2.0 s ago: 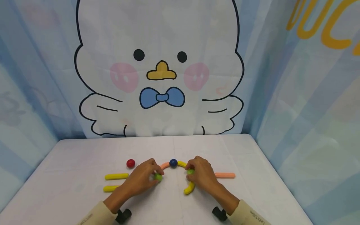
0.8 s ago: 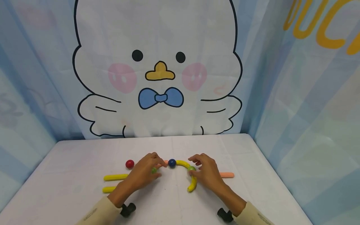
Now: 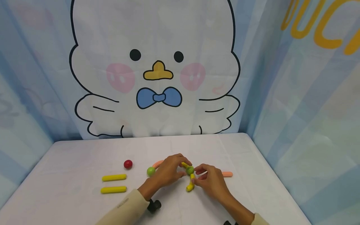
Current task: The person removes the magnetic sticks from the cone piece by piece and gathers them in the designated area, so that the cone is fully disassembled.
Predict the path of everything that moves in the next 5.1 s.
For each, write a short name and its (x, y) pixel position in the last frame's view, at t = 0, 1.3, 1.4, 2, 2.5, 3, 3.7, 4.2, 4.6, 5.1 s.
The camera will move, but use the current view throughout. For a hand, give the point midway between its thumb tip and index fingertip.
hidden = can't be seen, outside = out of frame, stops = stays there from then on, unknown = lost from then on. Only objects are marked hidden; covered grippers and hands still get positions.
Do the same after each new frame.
curved yellow magnetic stick: (192, 183) (197, 185) (201, 185) (217, 186) (222, 191) (222, 191) (222, 196) stops
curved yellow magnetic stick: (184, 164) hidden hidden hidden (186, 165) (186, 168) (185, 171) (185, 174) (185, 174) (185, 170)
green magnetic ball: (190, 170) (190, 171) (190, 171) (190, 171) (189, 170) (189, 174) (187, 179) (184, 180) (181, 179) (177, 179)
green magnetic ball: (151, 171) (151, 171) (151, 171) (151, 171) (150, 172) (150, 167) (155, 163) (156, 161) (159, 160) (161, 160)
curved pink magnetic stick: (158, 164) (158, 164) (158, 164) (158, 164) (159, 163) (161, 161) (165, 159) (166, 158) (169, 157) (172, 156)
left hand: (190, 169) (192, 170) (193, 170) (192, 170) (191, 170) (191, 174) (192, 180) (190, 180) (188, 178) (182, 178)
right hand: (193, 175) (196, 178) (199, 177) (214, 180) (220, 184) (219, 185) (213, 178) (205, 175) (201, 173) (193, 167)

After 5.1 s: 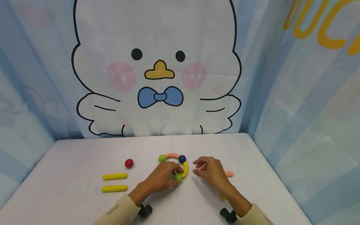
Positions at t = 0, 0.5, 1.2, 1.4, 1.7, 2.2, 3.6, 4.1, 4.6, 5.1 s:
green magnetic ball: (178, 178) (178, 179) (174, 180) (168, 178) (157, 172) (138, 164) (114, 166) stops
green magnetic ball: (162, 159) (163, 159) (163, 159) (163, 159) (163, 159) (163, 159) (163, 159) (160, 163) (157, 165) hidden
left hand: (183, 177) (182, 178) (179, 179) (173, 177) (161, 172) (142, 164) (119, 165) (126, 159) (160, 162) (177, 162)
right hand: (194, 167) (184, 161) (183, 162) (183, 162) (183, 162) (183, 162) (183, 162) (182, 162) (180, 162) (181, 167)

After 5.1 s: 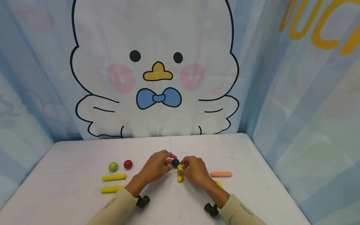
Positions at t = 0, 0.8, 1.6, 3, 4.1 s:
curved yellow magnetic stick: (181, 173) (180, 176) (192, 176) (228, 180) (234, 190)
green magnetic ball: hidden hidden (155, 155) (166, 151) (167, 151)
right hand: (180, 168) (179, 171) (190, 171) (225, 175) (229, 177)

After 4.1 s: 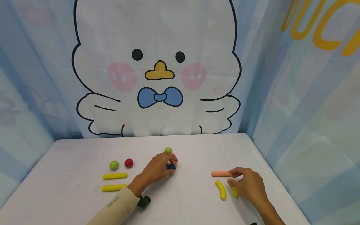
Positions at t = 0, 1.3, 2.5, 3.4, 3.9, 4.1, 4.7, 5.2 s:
dark blue magnetic ball: (171, 167) (170, 167) (156, 166) (131, 151) stops
left hand: (177, 166) (175, 169) (161, 167) (136, 150) (135, 149) (136, 150) (141, 148) (164, 155)
right hand: (229, 176) (178, 152) (176, 153) (175, 153) (175, 153) (175, 153) (174, 153) (174, 157)

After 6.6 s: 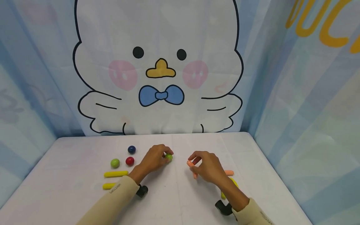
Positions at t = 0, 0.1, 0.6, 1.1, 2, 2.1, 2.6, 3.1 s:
green magnetic ball: (169, 157) (169, 157) (169, 157) (169, 158) (158, 164) (155, 163) (136, 153) (121, 147)
curved pink magnetic stick: (193, 169) (196, 171) (208, 184) (210, 188) stops
left hand: (173, 157) (173, 157) (172, 157) (173, 157) (161, 164) (158, 163) (139, 153) (126, 147)
right hand: (190, 164) (193, 165) (204, 177) (205, 181) stops

